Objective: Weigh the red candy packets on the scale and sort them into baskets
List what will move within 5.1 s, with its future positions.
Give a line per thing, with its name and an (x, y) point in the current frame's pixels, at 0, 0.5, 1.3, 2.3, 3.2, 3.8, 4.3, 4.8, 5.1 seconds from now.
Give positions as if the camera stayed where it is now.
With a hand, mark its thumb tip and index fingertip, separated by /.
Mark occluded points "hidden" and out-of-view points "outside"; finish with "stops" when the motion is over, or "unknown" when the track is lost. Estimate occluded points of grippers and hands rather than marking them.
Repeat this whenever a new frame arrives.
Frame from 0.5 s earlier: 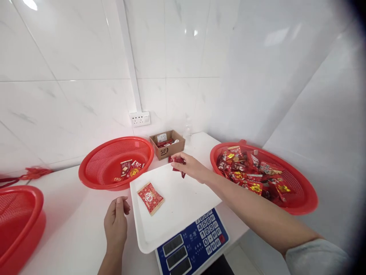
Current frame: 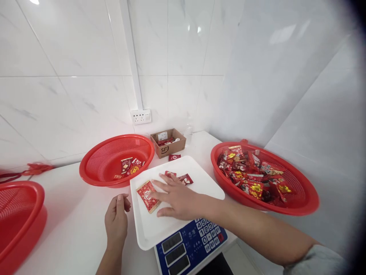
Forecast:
large orange-red packet with gold ends: (149, 196) (165, 197) (168, 196) (168, 206) (170, 203) (171, 199) stops
dark red packet with white lettering: (185, 180) (185, 180) hidden (188, 199) (188, 207) (184, 201) (189, 200) stops
left hand: (121, 195)/(127, 198) (122, 195)/(128, 198) (121, 195)/(128, 198) (115, 197)/(123, 199) (171, 215)/(177, 206) (177, 212)/(179, 200) (178, 213)/(178, 198) (176, 214)/(178, 202) (181, 213)/(178, 199)
right hand: (156, 213)/(149, 192) (168, 219)/(162, 199) (167, 193)/(166, 177) (195, 211)/(189, 191) (196, 214)/(186, 201) (196, 214)/(188, 197) (231, 173)/(225, 170) (220, 174)/(218, 170) (220, 172)/(218, 170)

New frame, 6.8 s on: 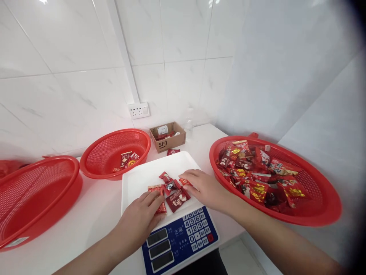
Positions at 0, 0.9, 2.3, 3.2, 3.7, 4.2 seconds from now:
large red basket: (35, 197) (35, 197) (35, 197) (35, 197) (35, 197) outside
left hand: (162, 212)/(166, 198) (170, 220)/(172, 193) (181, 214)/(175, 181) (183, 215)/(183, 185) (80, 195)/(66, 183) (83, 230)/(84, 223)
right hand: (185, 184)/(176, 178) (184, 210)/(175, 199) (177, 201)/(173, 184) (179, 202)/(173, 183) (180, 204)/(173, 188) (180, 205)/(173, 188)

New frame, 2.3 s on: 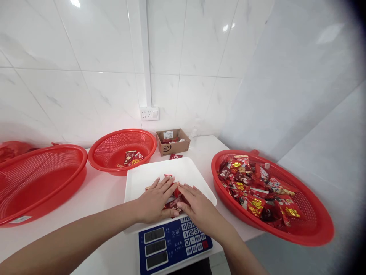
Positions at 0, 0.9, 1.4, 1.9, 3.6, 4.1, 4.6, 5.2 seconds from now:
small round red basket: (123, 150) (123, 150) (123, 150) (123, 150) (123, 150) (114, 143) (104, 134) (116, 153)
large red basket: (37, 182) (37, 182) (37, 182) (6, 242) hidden hidden outside outside
left hand: (181, 214)/(178, 183) (182, 215)/(184, 188) (86, 183)/(75, 170) (87, 216)/(87, 210) unknown

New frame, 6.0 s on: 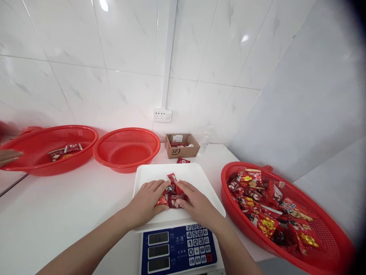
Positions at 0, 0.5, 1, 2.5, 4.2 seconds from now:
large orange-red packet with gold ends: (162, 201) (142, 175) (124, 151) stops
dark red packet with white lettering: (176, 202) (176, 202) (176, 202) (173, 189) hidden
small bright orange-red candy: (179, 188) (179, 188) (179, 188) (192, 182) hidden
left hand: (168, 205)/(172, 183) (156, 186)/(166, 178) (165, 173)/(166, 163) (171, 199)/(174, 187) (143, 146)/(141, 141)

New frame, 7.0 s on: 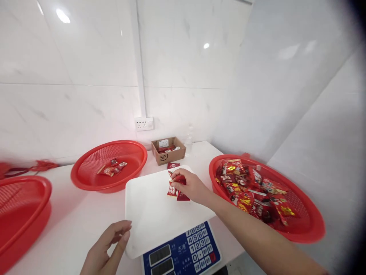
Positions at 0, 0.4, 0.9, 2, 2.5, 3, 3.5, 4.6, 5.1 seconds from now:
red packet with white flower print: hidden (157, 184) (162, 183) (159, 197) (175, 207) (173, 212) (168, 236) (174, 237) (174, 237)
small red candy with gold edges: (172, 190) (151, 204) stops
red packet with cracker picture: (182, 196) (175, 208) stops
left hand: (129, 233)/(129, 226) (134, 231)/(139, 219) (160, 191)/(165, 182) (159, 194)/(159, 183) (177, 204)/(172, 203) (161, 201)/(159, 216) (177, 236)/(170, 251) (171, 235)/(171, 255) (173, 245)/(180, 254)
right hand: (174, 183)/(173, 179) (176, 193)/(171, 185) (171, 214)/(165, 197) (172, 214)/(168, 200) (180, 201)/(183, 217) (178, 205)/(187, 222) (176, 230)/(183, 250) (168, 246)/(182, 249) (171, 252)/(185, 250)

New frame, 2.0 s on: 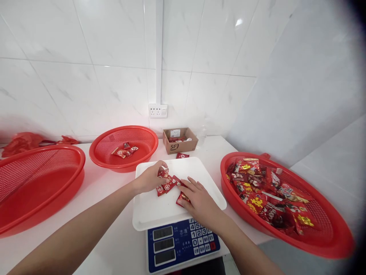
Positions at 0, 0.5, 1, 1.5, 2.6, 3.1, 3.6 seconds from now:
red packet with white flower print: (167, 182) (183, 194) (181, 198) (175, 218) (181, 220) stops
left hand: (168, 180)/(168, 170) (187, 191)/(181, 190) (171, 186)/(167, 199) (184, 220)/(175, 231) (179, 217)/(176, 235) (181, 227)/(184, 236) (187, 227)/(178, 236)
right hand: (178, 199)/(175, 186) (189, 189)/(190, 204) (187, 192)/(194, 209) (184, 214)/(187, 233) (174, 226)/(187, 232) (177, 232)/(190, 233) (186, 220)/(189, 228)

